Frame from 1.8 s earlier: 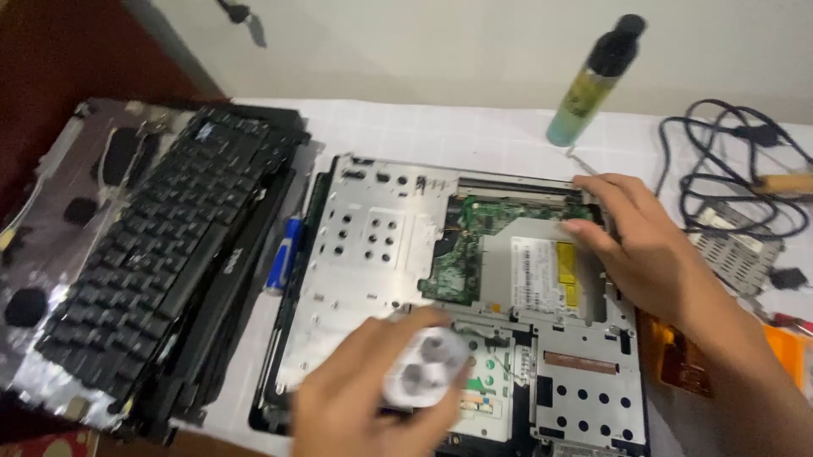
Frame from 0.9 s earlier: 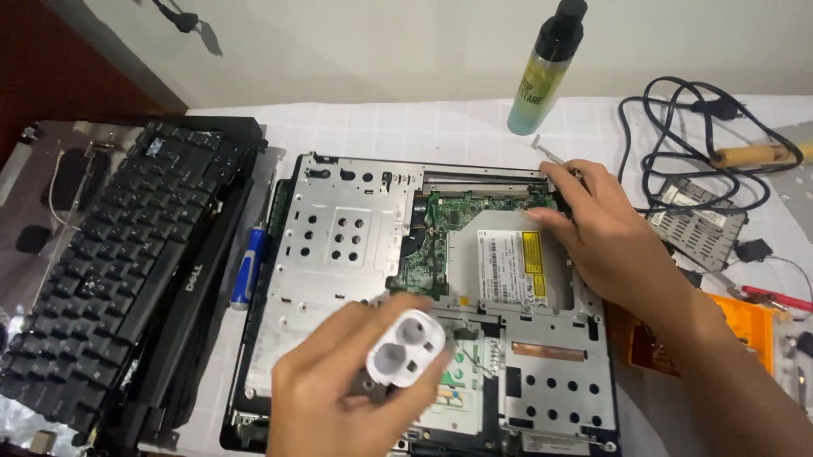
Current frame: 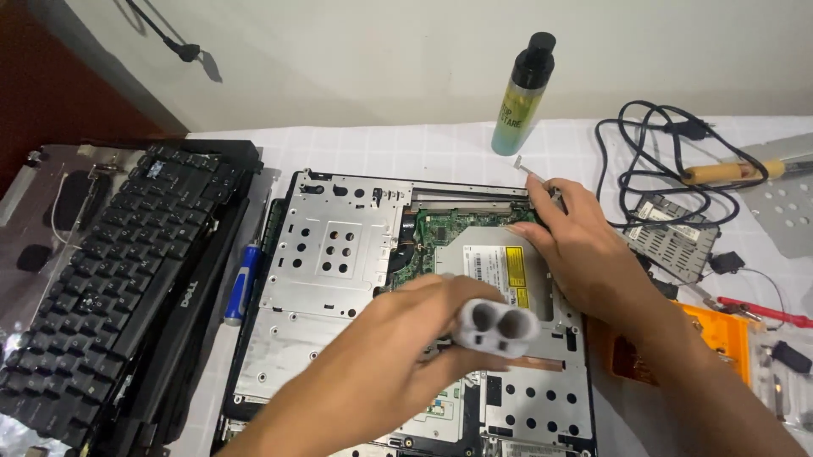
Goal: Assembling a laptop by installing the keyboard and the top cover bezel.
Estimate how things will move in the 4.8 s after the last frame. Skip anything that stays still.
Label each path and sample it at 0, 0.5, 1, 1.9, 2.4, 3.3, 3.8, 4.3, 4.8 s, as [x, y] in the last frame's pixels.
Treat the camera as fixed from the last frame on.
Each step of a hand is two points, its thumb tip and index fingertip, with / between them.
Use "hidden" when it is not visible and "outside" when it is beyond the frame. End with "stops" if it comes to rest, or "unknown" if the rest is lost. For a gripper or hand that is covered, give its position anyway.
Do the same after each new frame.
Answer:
white and black cleaning brush: [489, 330] [329, 311] [328, 354] [365, 341] [291, 287] [166, 349] [164, 351] [222, 303] [319, 218]
left hand: [499, 363]/[504, 311] [346, 346]/[340, 289] [348, 390]/[348, 337] [382, 375]/[390, 324] [310, 307]/[304, 269] [195, 358]/[173, 329] [196, 369]/[164, 326] [249, 326]/[226, 284] [341, 242]/[328, 198]
right hand: [521, 223]/[529, 177] [522, 227]/[531, 178] [526, 223]/[532, 173] [528, 208]/[535, 176] [525, 210]/[531, 174] [528, 211]/[529, 178] [531, 212]/[533, 176] [527, 213]/[529, 176] [528, 223]/[521, 178]

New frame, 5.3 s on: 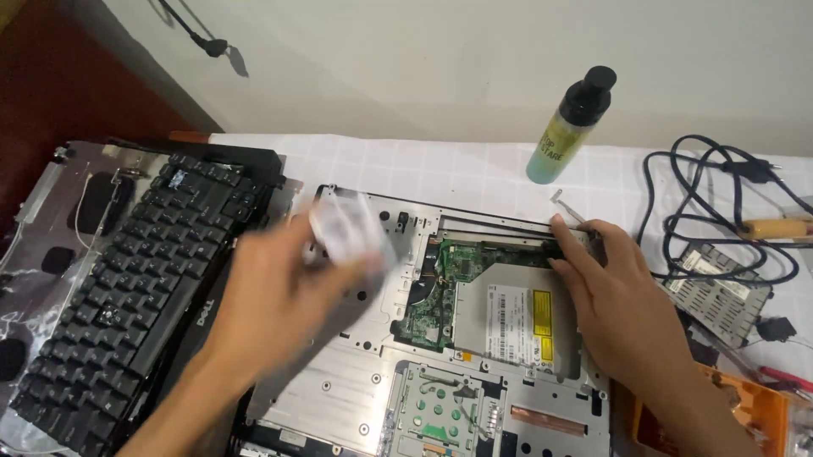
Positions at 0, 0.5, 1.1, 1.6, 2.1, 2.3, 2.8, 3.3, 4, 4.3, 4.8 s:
white and black cleaning brush: [356, 236] [337, 346] [317, 322] [343, 295] [332, 224] [367, 199] [330, 178] [578, 206] [291, 252] [295, 246] [326, 290]
left hand: [379, 262]/[371, 237] [339, 384]/[361, 331] [332, 353]/[343, 305] [359, 337]/[365, 281] [340, 237]/[342, 197] [383, 218]/[385, 171] [344, 200]/[337, 165] [595, 224]/[589, 195] [306, 264]/[307, 224] [312, 261]/[313, 230] [343, 319]/[356, 277]
right hand: [560, 267]/[557, 214] [560, 268]/[554, 218] [570, 262]/[565, 219] [566, 269]/[563, 221] [556, 269]/[549, 234] [558, 266]/[549, 230] [549, 264]/[537, 229] [516, 306]/[603, 199] [546, 285]/[573, 212] [544, 291]/[568, 216] [545, 289]/[549, 227]

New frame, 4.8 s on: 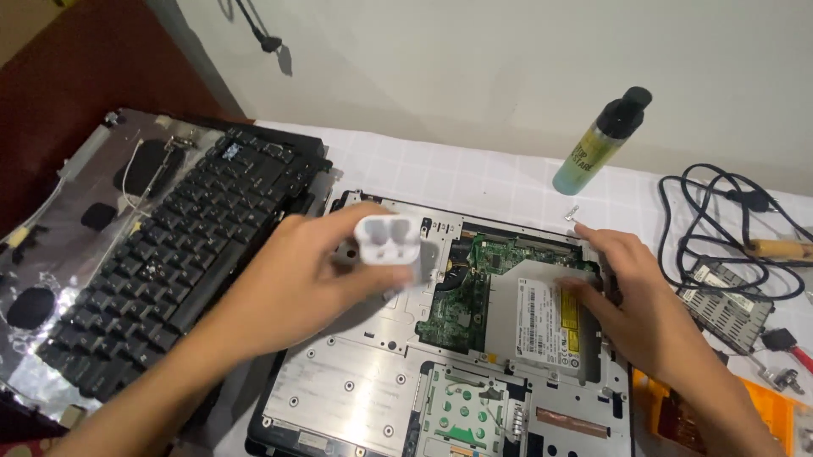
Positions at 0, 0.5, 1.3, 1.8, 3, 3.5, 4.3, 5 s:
white and black cleaning brush: [389, 251] [349, 267] [356, 286] [379, 291] [475, 158] [463, 190] [454, 190] [454, 190]
left hand: [404, 278]/[415, 243] [364, 294]/[371, 254] [398, 296]/[374, 273] [407, 297]/[393, 281] [451, 181]/[464, 150] [484, 203]/[491, 173] [394, 277]/[400, 241] [340, 330]/[313, 280]
right hand: [573, 283]/[577, 228] [571, 282]/[573, 235] [571, 286]/[571, 229] [571, 278]/[571, 231] [569, 288]/[573, 235] [588, 280]/[569, 233] [585, 272]/[576, 233] [561, 333]/[548, 283]

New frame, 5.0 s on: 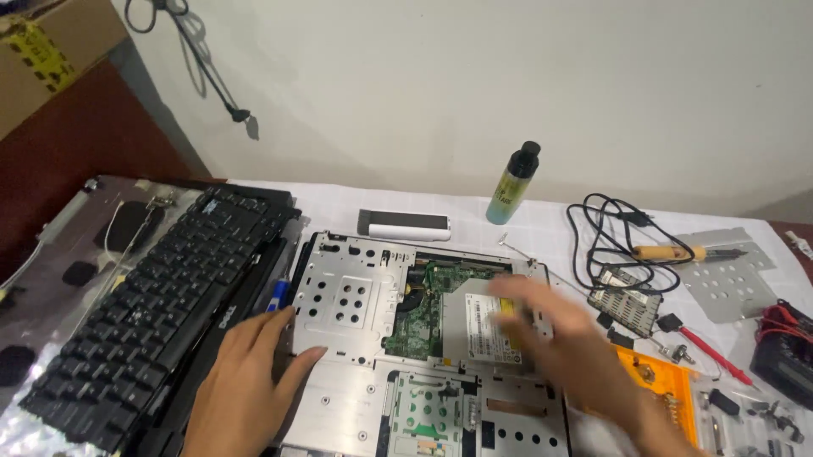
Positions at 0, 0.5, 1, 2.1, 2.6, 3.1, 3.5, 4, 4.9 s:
laptop top cover bezel with touchpad: [419, 359] [417, 357] [415, 329] [479, 292] [427, 337] [404, 344] [411, 350] stops
black laptop keyboard: [155, 311] [155, 311] [155, 311] [155, 311] [155, 311] [155, 311] [155, 311] [155, 311] [177, 268]
left hand: [319, 351]/[291, 312] [313, 344]/[296, 307] [216, 301]/[277, 303] [256, 249]/[290, 288] [281, 281]/[295, 318] [286, 293]/[265, 284] [301, 307]/[274, 289] [305, 314]/[277, 290] [196, 268]/[151, 213]
right hand: [497, 322]/[486, 288] [405, 347]/[403, 341] [393, 347]/[429, 364] [670, 189]/[573, 232] [582, 275]/[553, 288] [545, 307]/[543, 308] [542, 313]/[545, 311] [542, 311]/[544, 313] [544, 285]/[537, 315]

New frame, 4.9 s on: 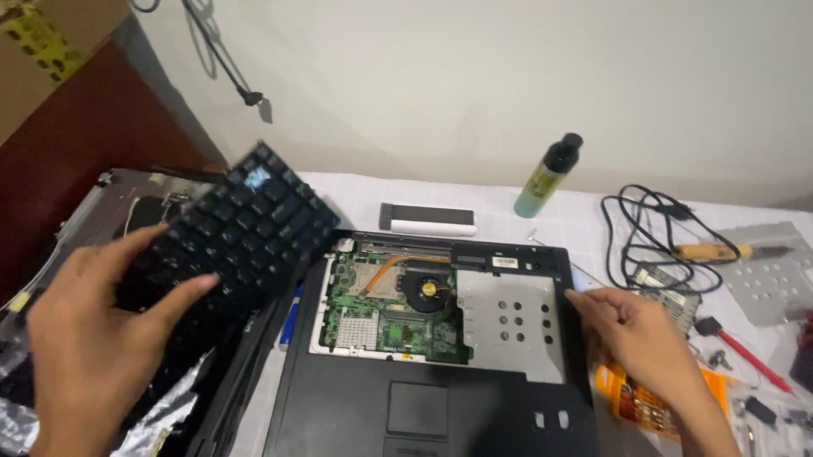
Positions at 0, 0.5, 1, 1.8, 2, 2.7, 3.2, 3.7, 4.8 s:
laptop top cover bezel with touchpad: [438, 361] [438, 361] [438, 361] [438, 361] [438, 361] [438, 361] [441, 348] [448, 346] [443, 354]
black laptop keyboard: [191, 279] [434, 304] [447, 312] [440, 318] [439, 318] [438, 319] [446, 315] [455, 311] [446, 314]
left hand: [210, 283]/[159, 227] [478, 279]/[472, 246] [490, 292]/[477, 265] [475, 301]/[469, 267] [474, 300]/[468, 266] [479, 312]/[468, 271] [482, 313]/[474, 269] [492, 309]/[483, 262] [342, 277]/[294, 241]
right hand: [573, 291]/[564, 319] [559, 267]/[565, 295] [557, 269]/[562, 284] [563, 266]/[572, 289] [565, 262]/[568, 288] [556, 267]/[563, 281] [573, 266]/[563, 265] [562, 286]/[569, 256] [562, 278]/[553, 278]

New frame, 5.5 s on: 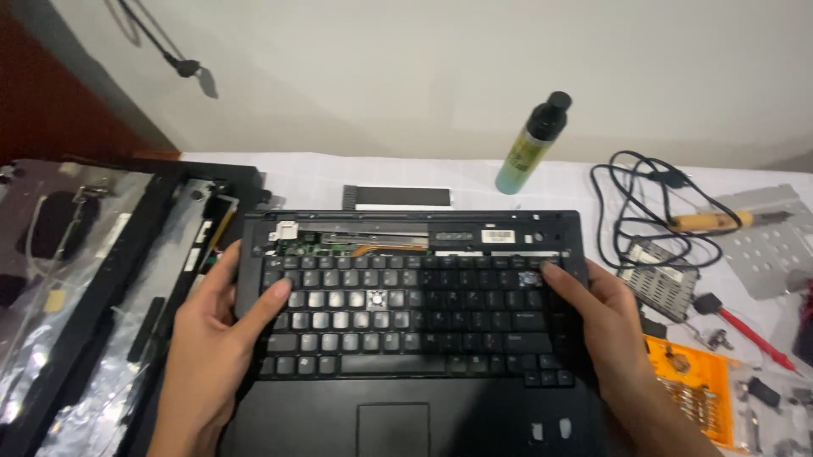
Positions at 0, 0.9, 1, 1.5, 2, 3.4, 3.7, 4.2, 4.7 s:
laptop top cover bezel with touchpad: [413, 368] [409, 352] [413, 353] [422, 359] [426, 356] [394, 290] [397, 293] [405, 288] [414, 349]
black laptop keyboard: [413, 317] [416, 307] [418, 307] [424, 312] [429, 307] [394, 240] [398, 243] [403, 239] [418, 301]
left hand: [283, 282]/[260, 238] [319, 282]/[238, 222] [313, 278]/[249, 224] [300, 281]/[271, 224] [309, 291]/[261, 222] [252, 316]/[292, 323] [262, 304]/[309, 318] [248, 283]/[264, 264] [243, 312]/[258, 291]
right hand: [548, 268]/[534, 264] [557, 263]/[570, 226] [560, 265]/[572, 225] [564, 255]/[532, 282] [557, 258]/[531, 292] [541, 303]/[525, 294] [538, 303]/[529, 287] [559, 285]/[537, 282] [583, 251]/[577, 290]

